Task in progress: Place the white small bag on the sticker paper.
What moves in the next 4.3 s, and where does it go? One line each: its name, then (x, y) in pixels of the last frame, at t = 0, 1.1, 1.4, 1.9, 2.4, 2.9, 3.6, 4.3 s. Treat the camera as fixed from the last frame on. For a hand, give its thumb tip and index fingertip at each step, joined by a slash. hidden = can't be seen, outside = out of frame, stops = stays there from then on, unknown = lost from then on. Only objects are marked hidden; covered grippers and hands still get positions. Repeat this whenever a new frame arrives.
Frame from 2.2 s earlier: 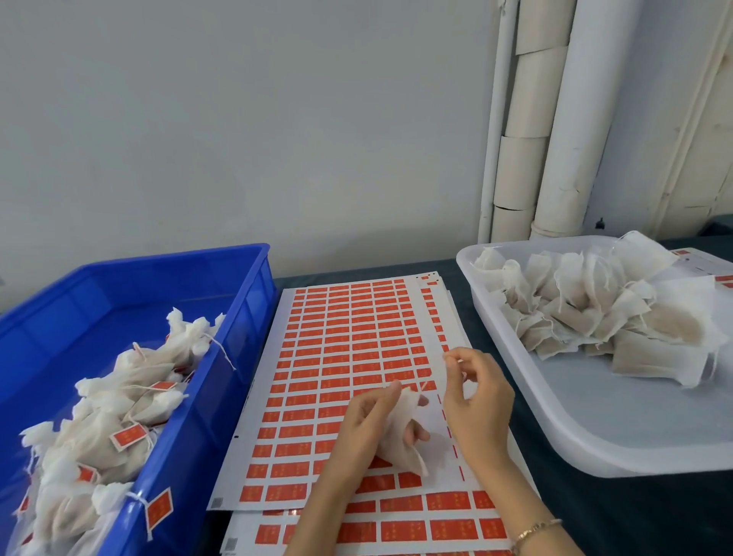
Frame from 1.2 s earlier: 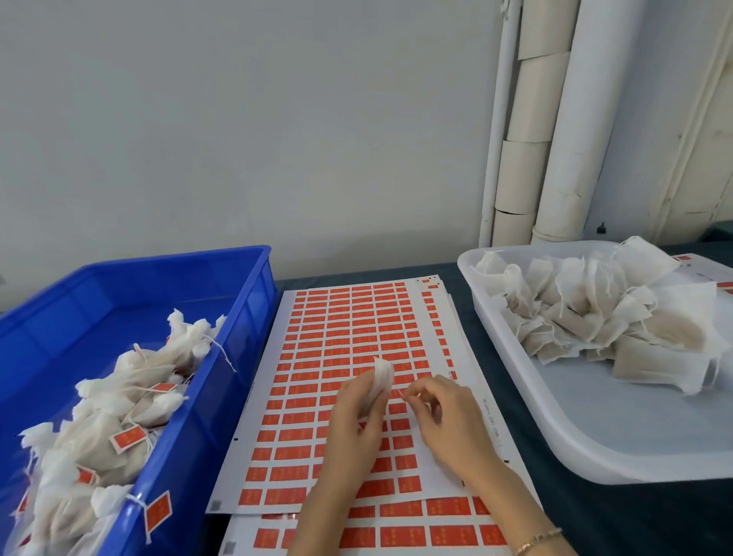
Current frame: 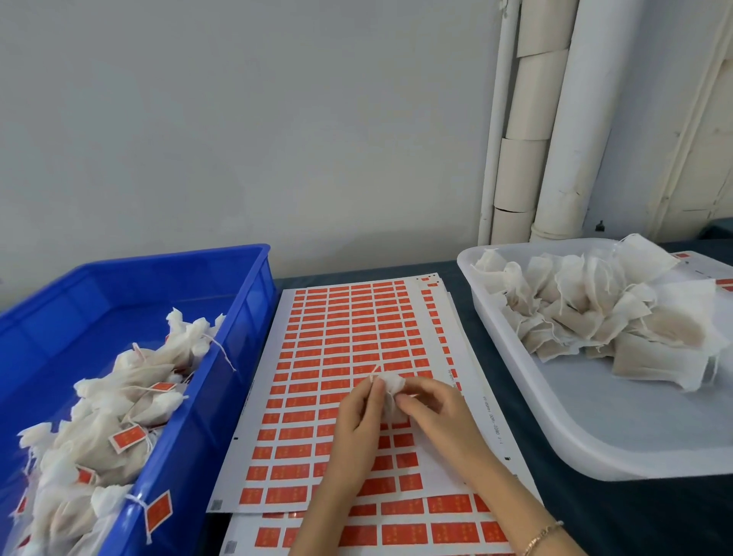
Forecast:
small white drawstring bag: (388, 395) (390, 403) (387, 405) (389, 403) (389, 404) (388, 407) (389, 407) (394, 421)
left hand: (382, 383)/(398, 376) (378, 379)/(380, 381) (373, 380)/(384, 385) (379, 378)/(393, 382) (384, 379)/(399, 377) (383, 387)/(381, 385) (385, 384)/(396, 385) (395, 384)/(405, 375)
right hand: (392, 388)/(391, 381) (397, 384)/(406, 373) (397, 396)/(396, 395) (395, 400)/(393, 388) (391, 394)/(392, 391) (397, 399)/(393, 378) (395, 399)/(394, 380) (388, 397)/(390, 392)

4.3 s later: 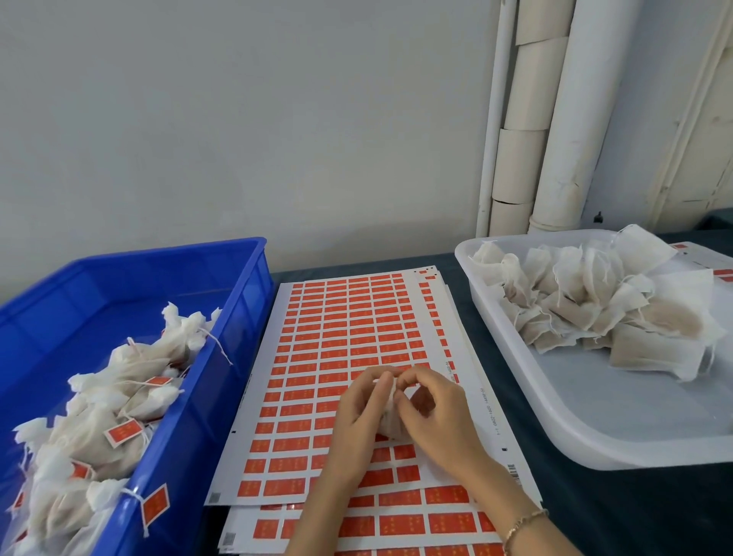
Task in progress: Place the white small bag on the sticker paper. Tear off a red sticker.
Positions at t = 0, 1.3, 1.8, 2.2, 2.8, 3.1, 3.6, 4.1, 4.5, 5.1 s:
small white drawstring bag: (392, 413) (390, 419) (352, 412) (360, 411) (352, 371) (383, 364) (387, 374) (381, 373) (357, 372) (336, 376)
red sticker: hidden hidden hidden hidden hidden hidden hidden (414, 366) (402, 364) (385, 365)
left hand: (392, 376)/(403, 367) (402, 382)/(410, 394) (353, 373)/(362, 378) (365, 373)/(372, 377) (396, 370)/(395, 357) (432, 370)/(421, 348) (431, 383)/(422, 361) (419, 377)/(418, 360) (402, 365)/(401, 360) (382, 357)/(379, 358)
right hand: (386, 389)/(388, 384) (428, 356)/(431, 359) (424, 369)/(430, 355) (429, 375)/(432, 350) (423, 375)/(419, 365) (434, 360)/(425, 364) (436, 363)/(423, 366) (429, 363)/(422, 369) (431, 361)/(424, 371) (433, 361)/(447, 335)

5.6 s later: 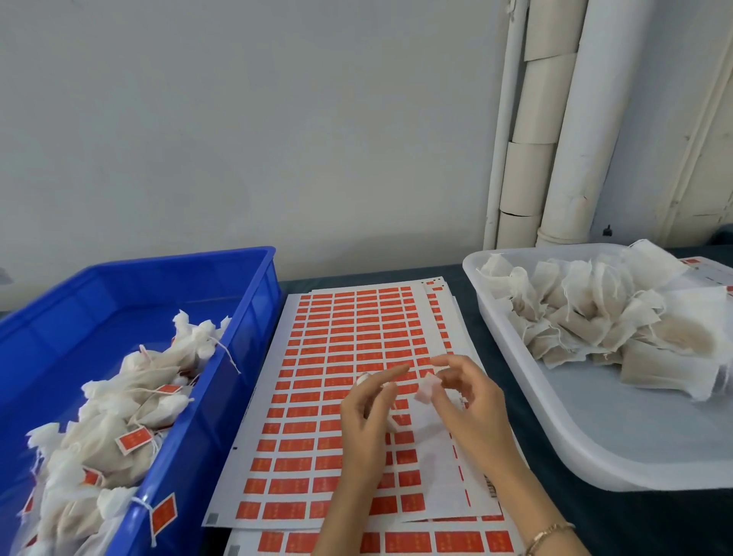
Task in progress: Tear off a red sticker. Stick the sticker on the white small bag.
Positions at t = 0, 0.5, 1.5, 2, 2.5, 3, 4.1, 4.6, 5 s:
small white drawstring bag: (372, 399) (386, 415) (377, 398) (381, 407) (382, 409) (377, 405) stops
red sticker: (427, 387) (405, 409) (439, 372) (439, 369) (424, 391) (417, 397) (410, 391) stops
left hand: (391, 379)/(404, 365) (387, 385)/(406, 365) (404, 379)/(406, 379) (420, 391)/(418, 391) (421, 394)/(423, 394) (408, 387)/(408, 387) (404, 383)/(404, 386) stops
right hand: (422, 377)/(430, 359) (411, 393)/(404, 406) (442, 366)/(424, 364) (442, 369)/(450, 366) (419, 381)/(426, 378) (417, 385)/(422, 383) (416, 389)/(417, 382) (420, 376)/(418, 369) (418, 384)/(419, 375)

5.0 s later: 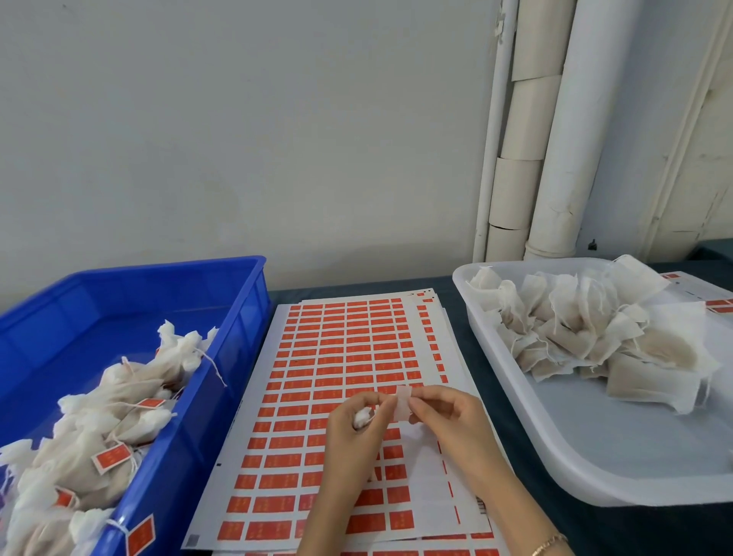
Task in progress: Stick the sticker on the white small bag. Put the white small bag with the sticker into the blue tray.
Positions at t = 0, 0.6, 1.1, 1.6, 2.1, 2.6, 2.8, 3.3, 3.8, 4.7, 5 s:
small white drawstring bag: (363, 418) (365, 422) (367, 425) (361, 422) (359, 421) (364, 421) (370, 423) (374, 424) (378, 423) (270, 347) (155, 321)
red sticker: (402, 402) (402, 400) (404, 407) (395, 406) (392, 405) (399, 401) (402, 408) (409, 412) (404, 422) (225, 369) (154, 348)
left hand: (393, 394)/(396, 401) (394, 399)/(401, 400) (396, 399)/(407, 408) (382, 392)/(396, 408) (379, 391)/(387, 415) (391, 396)/(396, 397) (398, 401)/(408, 402) (405, 407)/(409, 411) (368, 396)/(375, 384) (259, 344)/(257, 333) (122, 335)/(155, 305)
right hand: (408, 398)/(409, 389) (412, 392)/(411, 381) (406, 397)/(407, 389) (399, 403)/(397, 399) (396, 408)/(393, 402) (404, 397)/(405, 383) (403, 400)/(404, 390) (405, 400)/(404, 398) (400, 403)/(395, 396) (255, 354)/(257, 349) (161, 321)/(146, 311)

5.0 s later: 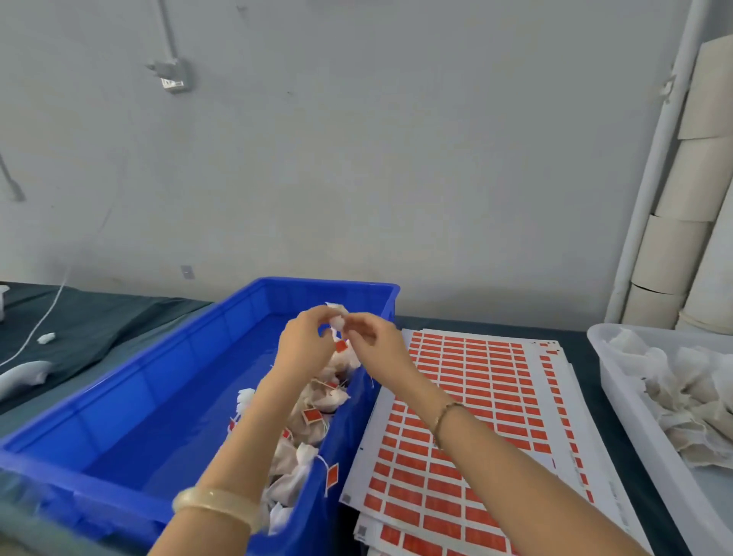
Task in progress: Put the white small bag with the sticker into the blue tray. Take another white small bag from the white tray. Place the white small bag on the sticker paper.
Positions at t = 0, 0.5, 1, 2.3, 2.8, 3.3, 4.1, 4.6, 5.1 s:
small white drawstring bag: (337, 326) (349, 349) (329, 347) stops
small white drawstring bag: outside outside outside outside (603, 424) (487, 459) (480, 473) (488, 478) (495, 483)
left hand: (324, 331)/(344, 314) (347, 337)/(349, 315) (655, 419)/(664, 408) outside (637, 400)/(613, 408) (505, 424)/(494, 431) (500, 431)/(498, 435) (507, 442)/(515, 447) (514, 444)/(518, 455)
right hand: (348, 326)/(338, 317) (377, 374)/(366, 355) (706, 424)/(689, 417) outside (629, 392)/(627, 383) (508, 433)/(509, 420) (498, 447)/(499, 436) (506, 443)/(508, 438) (534, 433)/(541, 430)

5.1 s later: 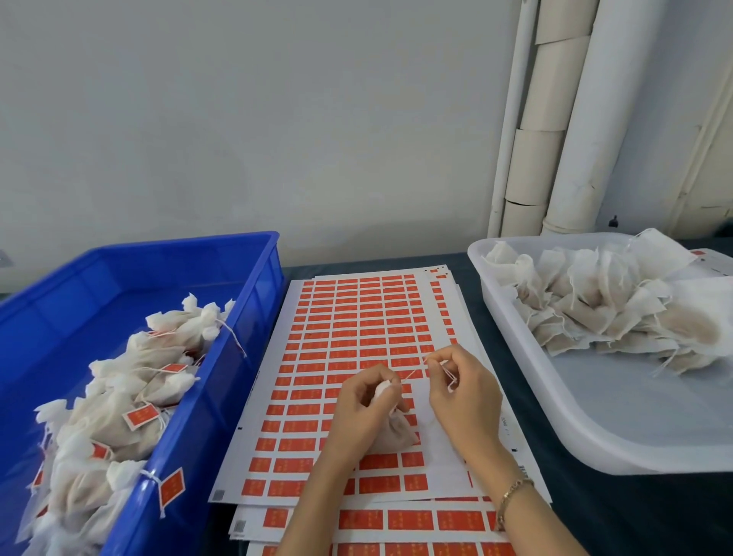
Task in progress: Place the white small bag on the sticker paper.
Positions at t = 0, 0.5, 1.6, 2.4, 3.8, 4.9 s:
small white drawstring bag: (392, 421) (395, 419) (374, 375) (391, 384) (391, 391) (392, 393)
left hand: (401, 380)/(407, 390) (412, 378)/(420, 385) (382, 377)/(389, 360) (385, 367)/(405, 384) (390, 371)/(391, 369) (392, 368)/(403, 366)
right hand: (422, 363)/(428, 358) (443, 351)/(447, 348) (386, 393)/(386, 395) (402, 375)/(399, 358) (401, 372)/(409, 366) (397, 382)/(395, 381)

